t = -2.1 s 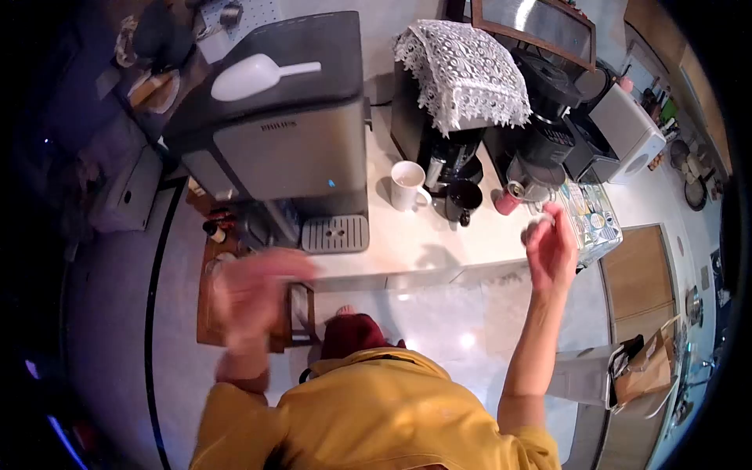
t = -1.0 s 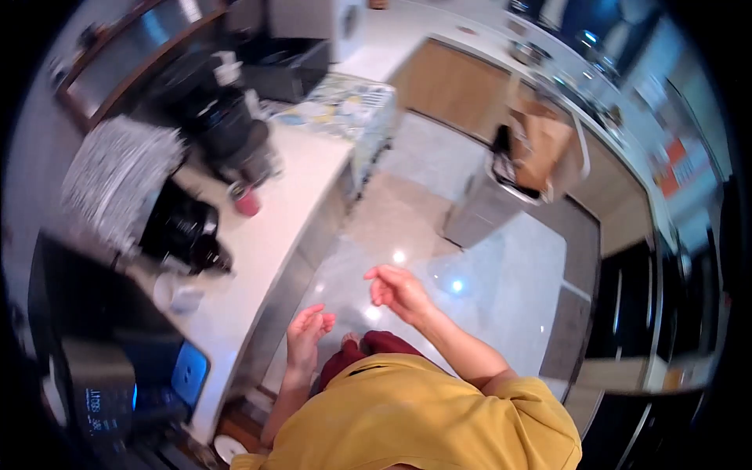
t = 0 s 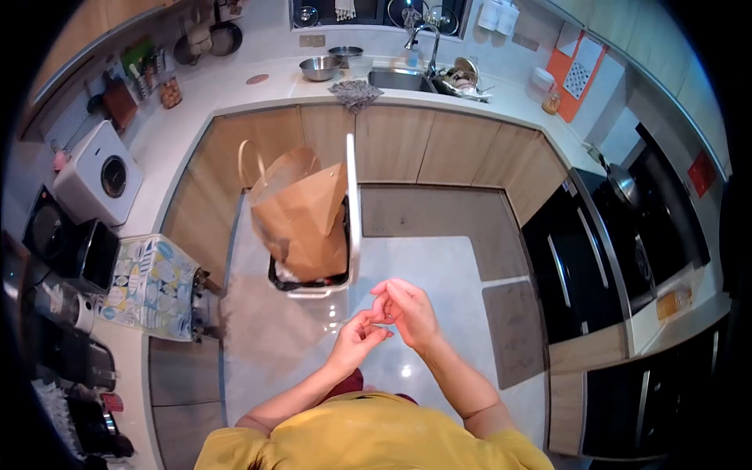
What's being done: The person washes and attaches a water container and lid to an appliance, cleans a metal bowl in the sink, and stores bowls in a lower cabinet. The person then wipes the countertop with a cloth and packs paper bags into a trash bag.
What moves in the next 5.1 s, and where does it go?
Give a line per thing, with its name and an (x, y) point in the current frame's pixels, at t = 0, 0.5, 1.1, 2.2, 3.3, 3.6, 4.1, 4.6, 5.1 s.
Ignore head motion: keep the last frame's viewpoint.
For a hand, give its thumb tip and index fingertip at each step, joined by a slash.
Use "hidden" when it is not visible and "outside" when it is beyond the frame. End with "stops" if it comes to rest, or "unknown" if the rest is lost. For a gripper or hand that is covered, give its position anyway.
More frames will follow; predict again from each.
gray patterned cloth: (355, 93) (355, 93) (355, 93) (342, 86) (339, 75) stops
left hand: (384, 331)/(386, 314) (415, 212)/(410, 206) (414, 102)/(408, 100) (317, 71)/(321, 74) (357, 70)/(354, 70) (358, 61)/(354, 61) (349, 64)/(344, 67) (345, 68)/(342, 71) (317, 68)/(319, 73)
right hand: (392, 284)/(377, 293) (428, 132)/(420, 139) (424, 42)/(418, 45) (341, 89)/(332, 86) (342, 83)/(336, 84) (348, 69)/(339, 70) (375, 90)/(375, 93) (389, 87)/(390, 88) (352, 77)/(347, 75)

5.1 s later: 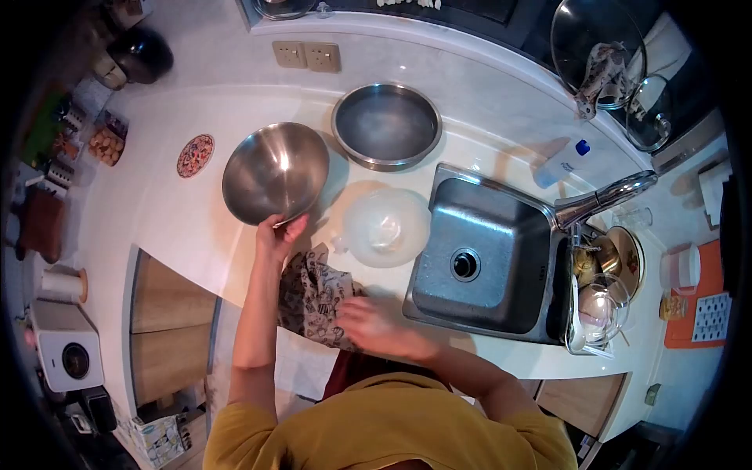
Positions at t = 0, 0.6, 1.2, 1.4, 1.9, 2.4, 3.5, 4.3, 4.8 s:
large steel mixing bowl: (276, 174) (433, 189) (529, 287) (527, 295) (540, 334) (515, 341) (547, 344) (467, 433) (481, 453)
gray patterned cloth: (317, 300) (443, 344) (528, 364) (523, 361) (549, 273) (550, 292) hidden (543, 332) (541, 339)
wooden cabinet door: (595, 438) (595, 438) (595, 438) (595, 438) (595, 438) (595, 438) (595, 438) (595, 438) (541, 403)
left hand: (279, 212)/(293, 211) (397, 265)/(386, 233) (482, 340)/(484, 316) (487, 346)/(479, 321) (511, 380)/(493, 353) (481, 388)/(476, 355) (521, 387)/(520, 388) (443, 460)/(441, 451) outside/(450, 469)

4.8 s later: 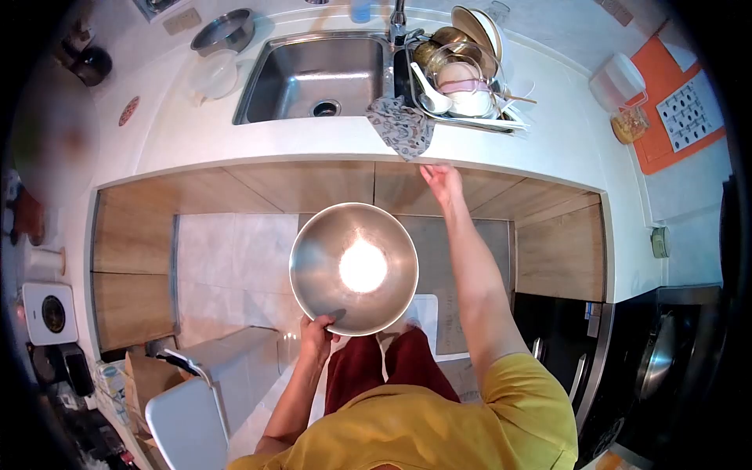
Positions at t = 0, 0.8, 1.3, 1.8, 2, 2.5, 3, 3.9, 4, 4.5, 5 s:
large steel mixing bowl: (354, 269) (394, 295) (404, 249) (398, 239) (399, 238) (401, 238) (399, 238) (395, 236) (394, 236) (394, 235) (390, 227)
wooden cabinet door: (429, 190) (505, 251) (502, 240) stops
dark ribbed plastic bowl: hidden (410, 173) (410, 173) (402, 166) (400, 164) (395, 159) (395, 158) (398, 162) (402, 163) (422, 200) (440, 226)
translucent white plastic basin: hidden hidden hidden hidden hidden hidden hidden (393, 174) (395, 174) (400, 188) (411, 216)
left hand: (330, 316)/(328, 309) (371, 336)/(366, 328) (383, 279)/(379, 271) (382, 258)/(378, 252) (383, 256)/(378, 249) (386, 255)/(381, 247) (386, 256)/(381, 248) (382, 254)/(375, 245) (382, 254)/(376, 245) (383, 252)/(377, 246) (381, 243)/(371, 231)
right hand: (435, 165)/(436, 152) (541, 279)/(538, 283) (497, 236)/(503, 218) (413, 175)/(414, 183) (414, 177)/(412, 175) (406, 171)/(408, 169) (405, 171)/(406, 170) (421, 168)/(420, 168) (426, 168)/(425, 166) (448, 210)/(448, 209) (460, 240)/(461, 235)

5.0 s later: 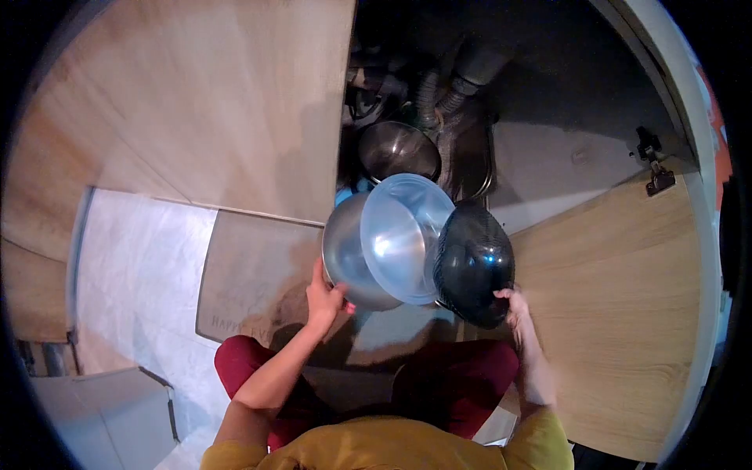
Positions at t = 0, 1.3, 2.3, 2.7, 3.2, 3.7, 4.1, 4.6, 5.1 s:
large steel mixing bowl: (367, 253) (430, 229) (409, 155) (401, 129) (401, 129) (401, 129) (401, 129) hidden hidden
dark ribbed plastic bowl: (475, 263) (429, 169) (410, 158) (415, 173) (416, 198) (395, 228) (395, 238) (420, 149) (403, 143)
translucent white plastic basin: (407, 239) (410, 198) (410, 191) (411, 210) (406, 255) (381, 294) (386, 300) (415, 184) (399, 178)
small nested steel bowls: (398, 153) (398, 153) (398, 153) (372, 252) (410, 209) (450, 162) (403, 153) hidden hidden
left hand: (342, 286)/(325, 257) (379, 169)/(391, 173) (385, 189)/(390, 192) (380, 205)/(384, 204) (355, 248)/(364, 250) (330, 282)/(340, 280) (343, 279)/(348, 286) (390, 160)/(385, 171) (379, 184)/(363, 187)
right hand: (497, 293)/(496, 283) (466, 196)/(464, 197) (436, 200)/(418, 199) (390, 235)/(391, 217) (466, 226)/(461, 214) (474, 168)/(477, 165) (421, 185)/(422, 174) (466, 182)/(464, 180) (416, 206)/(424, 192)

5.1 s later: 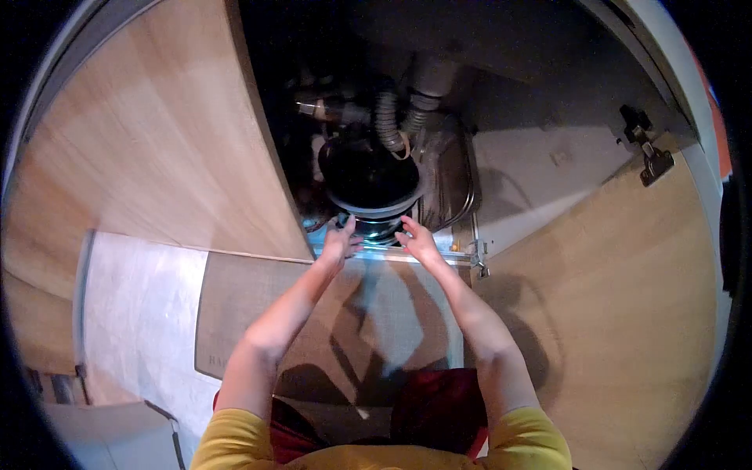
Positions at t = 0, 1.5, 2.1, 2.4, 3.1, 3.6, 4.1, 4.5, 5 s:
wooden cabinet door: (611, 311) (606, 359) (553, 87) (553, 87) hidden hidden hidden hidden hidden

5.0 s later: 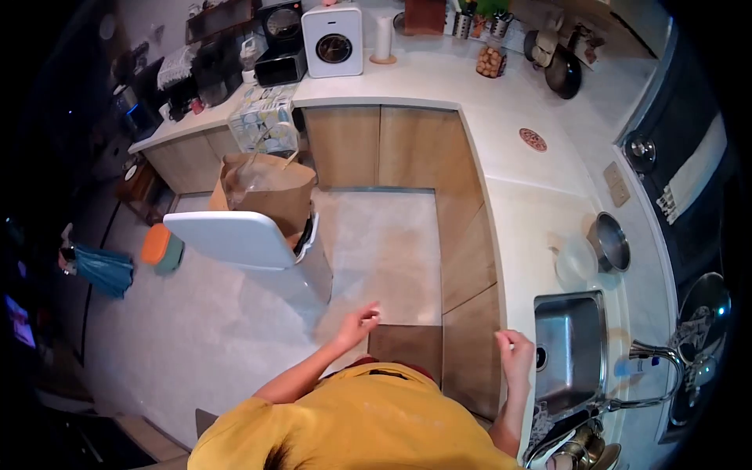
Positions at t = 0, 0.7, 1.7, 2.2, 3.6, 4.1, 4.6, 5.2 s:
brown paper bag: (266, 190) (266, 190) (180, 253) (196, 259) (190, 262) (220, 272) (228, 270) (240, 272)
white trash bin with lid: (282, 258) (286, 260) (215, 278) stops
left hand: (379, 325)/(379, 306) (297, 248)/(300, 249) (208, 322)/(192, 312) (248, 294)/(248, 279) (241, 294)/(224, 276) (198, 274)/(194, 275) (281, 252)/(261, 240) (237, 265)/(235, 270)
right hand: (504, 333)/(504, 333) (374, 238)/(374, 235) (245, 234)/(225, 192) (243, 260)/(217, 270) (197, 250)/(194, 240) (249, 225)/(240, 218) (256, 231)/(259, 226) (262, 237)/(261, 231)

